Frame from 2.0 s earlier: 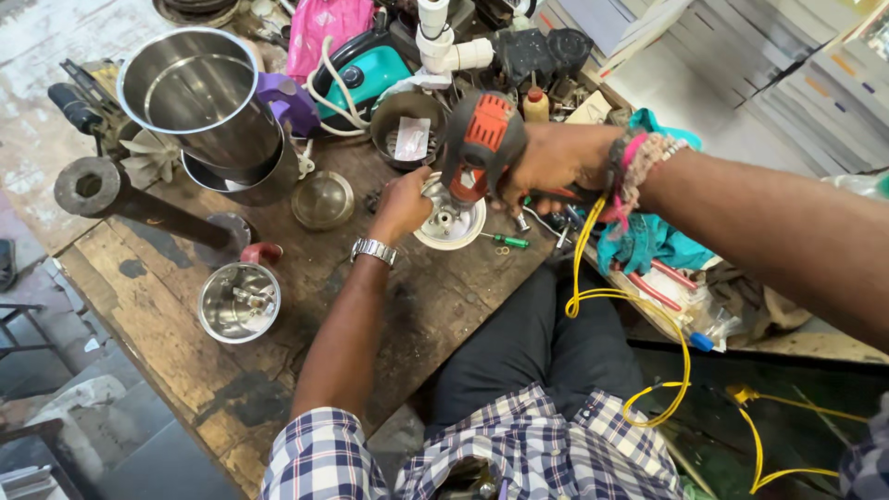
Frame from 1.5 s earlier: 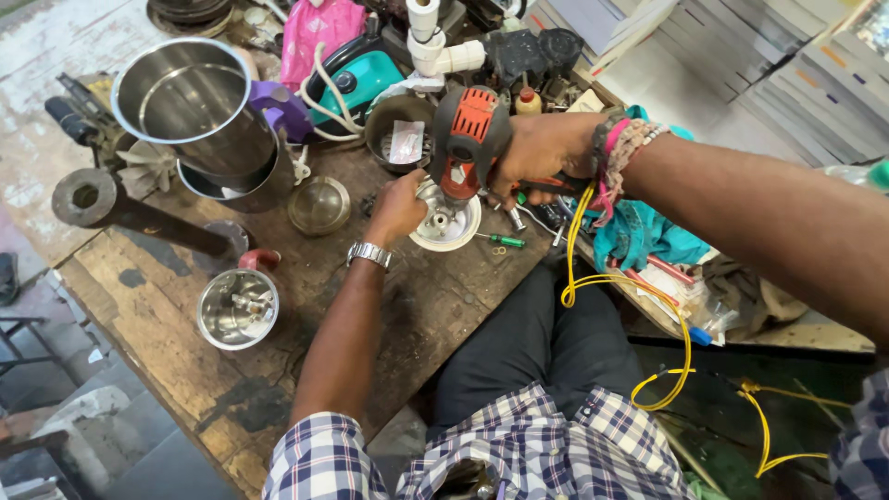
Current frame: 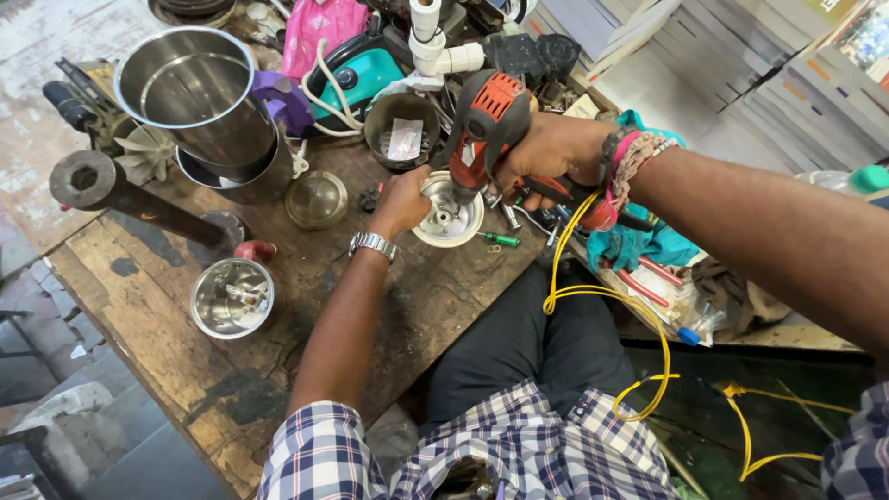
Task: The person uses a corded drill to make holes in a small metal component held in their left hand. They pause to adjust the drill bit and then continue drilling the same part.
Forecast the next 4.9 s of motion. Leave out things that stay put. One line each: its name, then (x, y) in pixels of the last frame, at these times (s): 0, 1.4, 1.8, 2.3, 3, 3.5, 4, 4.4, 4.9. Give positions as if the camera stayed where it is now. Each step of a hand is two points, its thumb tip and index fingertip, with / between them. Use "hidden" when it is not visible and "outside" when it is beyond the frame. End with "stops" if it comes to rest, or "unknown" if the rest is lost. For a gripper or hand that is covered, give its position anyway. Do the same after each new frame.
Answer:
orange and black corded drill: (489, 125) (479, 126) (482, 135) (474, 136) (477, 140) (475, 138) (483, 145) (478, 144) (478, 153)
right hand: (499, 190)/(485, 179) (486, 188)/(485, 187) (494, 194)/(489, 194) (479, 198)/(476, 195) (485, 200)/(479, 201) (488, 199)/(478, 196) (491, 205)/(487, 195) (484, 204)/(481, 195) (486, 213)/(485, 203)

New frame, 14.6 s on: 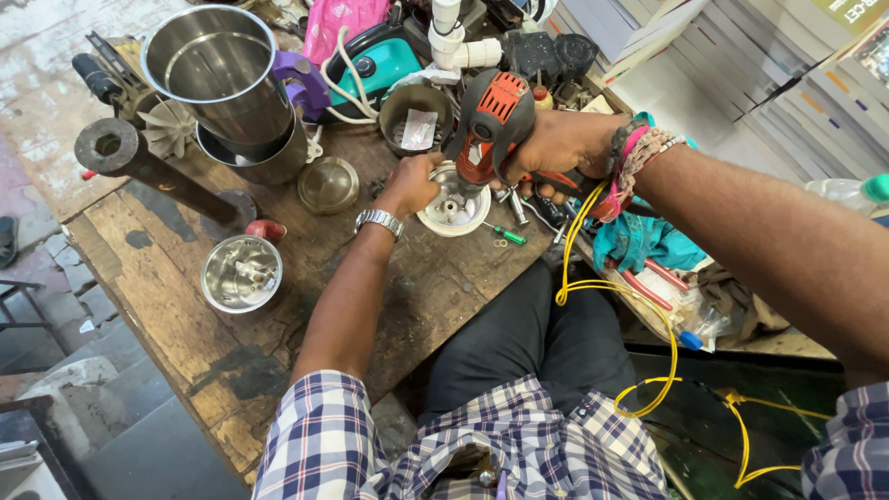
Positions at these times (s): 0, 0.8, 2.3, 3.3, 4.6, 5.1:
right hand: (502, 185)/(499, 178) (500, 192)/(493, 187) (493, 189)/(486, 182) (495, 189)/(480, 181) (491, 190)/(482, 183) (493, 190)/(486, 186)

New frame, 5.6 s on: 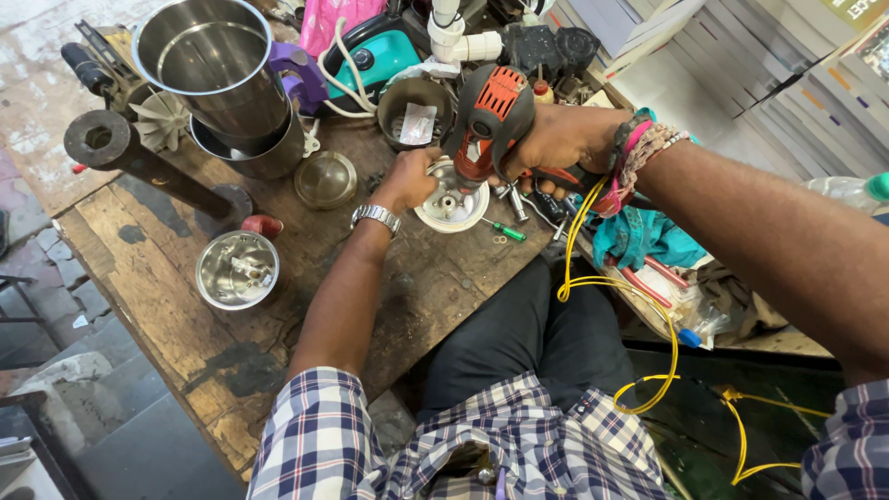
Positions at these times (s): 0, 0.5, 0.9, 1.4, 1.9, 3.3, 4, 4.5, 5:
orange and black corded drill: (495, 121) (496, 122) (495, 123) (494, 121) (492, 119) (537, 133) (550, 161) (561, 137) (548, 144)
small steel jar with white rim: (451, 199) (452, 200) (452, 199) (450, 199) (451, 198) (467, 202) (469, 203) (469, 199) (463, 197)
left hand: (440, 177)/(448, 152) (440, 179)/(448, 155) (440, 176)/(450, 154) (437, 178)/(447, 153) (434, 177)/(447, 155) (455, 181)/(465, 166) (464, 186)/(469, 163) (463, 207)/(412, 185) (455, 171)/(469, 145)
right hand: (498, 181)/(495, 174) (505, 180)/(491, 171) (500, 181)/(498, 177) (497, 180)/(498, 175) (498, 177)/(488, 172) (537, 195)/(527, 193) (549, 224)/(538, 202) (563, 194)/(540, 171) (547, 209)/(541, 192)

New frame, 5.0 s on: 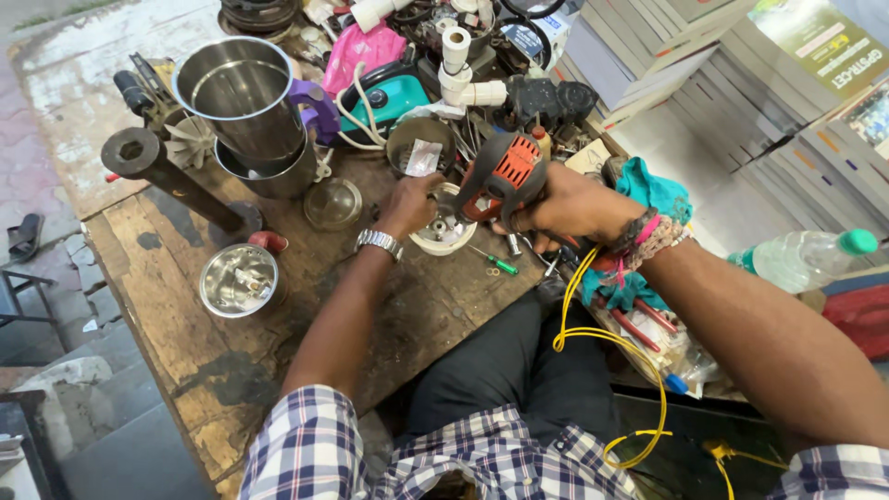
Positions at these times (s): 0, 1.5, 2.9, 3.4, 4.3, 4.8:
orange and black corded drill: (506, 175) (439, 167) (474, 142) (473, 141) (466, 140) (464, 142)
left hand: (435, 198)/(449, 175) (438, 190)/(444, 166) (422, 191)/(437, 169) stops
right hand: (502, 233)/(500, 218) (464, 214)/(453, 207) (475, 196)/(476, 191) (475, 194)/(476, 194) (470, 188)/(469, 187) (466, 193)/(466, 193)

